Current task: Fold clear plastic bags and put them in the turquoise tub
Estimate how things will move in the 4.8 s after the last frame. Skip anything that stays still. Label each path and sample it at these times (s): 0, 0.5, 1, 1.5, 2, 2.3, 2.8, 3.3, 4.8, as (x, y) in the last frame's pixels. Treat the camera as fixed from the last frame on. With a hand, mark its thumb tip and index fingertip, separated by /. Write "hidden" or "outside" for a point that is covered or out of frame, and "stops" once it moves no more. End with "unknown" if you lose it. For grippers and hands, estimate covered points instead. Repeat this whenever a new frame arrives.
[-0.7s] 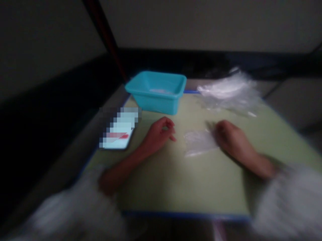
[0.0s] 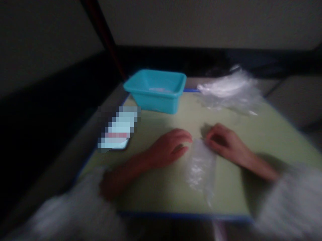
left hand: (187, 147)/(193, 146) (189, 153)/(196, 148) (191, 155)/(198, 149) (192, 157)/(199, 151) (191, 155)/(198, 151) (192, 155)/(198, 151) (195, 161)/(204, 150) (196, 159)/(203, 152) (197, 159)/(202, 153)
right hand: (208, 140)/(207, 141) (208, 142)/(209, 144) (210, 143)/(211, 145) (207, 143)/(209, 141) (207, 145)/(209, 142) (208, 146)/(208, 143) (206, 146)/(207, 143) (216, 149)/(215, 141) (212, 224)/(210, 230)

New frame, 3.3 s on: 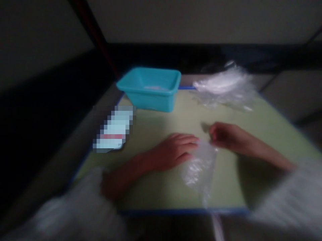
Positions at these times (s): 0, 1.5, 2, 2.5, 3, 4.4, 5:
clear plastic bag: (199, 167) (199, 162) (198, 170) (202, 170) (196, 170) (198, 149) (202, 139)
left hand: (193, 156)/(200, 149) (194, 156)/(199, 150) (196, 156)/(204, 146) (200, 169)/(203, 148) (182, 132)/(185, 123) (199, 168)/(199, 140) (199, 169)/(199, 141)
right hand: (212, 145)/(211, 138) (209, 218)/(207, 224) (211, 140)/(215, 143) (213, 146)/(216, 145) (207, 164)/(190, 145) (194, 161)/(190, 129) (203, 150)/(198, 124)

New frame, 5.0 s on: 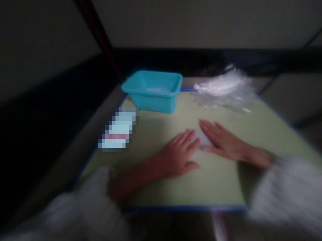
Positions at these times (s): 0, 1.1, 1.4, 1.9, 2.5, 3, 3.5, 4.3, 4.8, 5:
clear plastic bag: (202, 139) (200, 138) (200, 140) (193, 139) (192, 139) (193, 139) (194, 139) (196, 138) (197, 137) (195, 133)
left hand: (199, 169)/(199, 142) (183, 145)/(186, 140) (190, 157)/(194, 140) (189, 149)/(186, 131) (190, 151)/(186, 131) (191, 152)/(187, 131) (192, 153)/(190, 132) (189, 149)/(190, 149) (189, 145)/(190, 145) (186, 140)/(187, 132)
right hand: (203, 150)/(199, 125) (214, 134)/(210, 136) (214, 132)/(212, 135) (214, 150)/(212, 154) (212, 151)/(209, 152) (211, 154)/(212, 157) (213, 152)/(215, 155) (211, 156)/(207, 152) (204, 143)/(208, 146) (201, 135)/(206, 137)

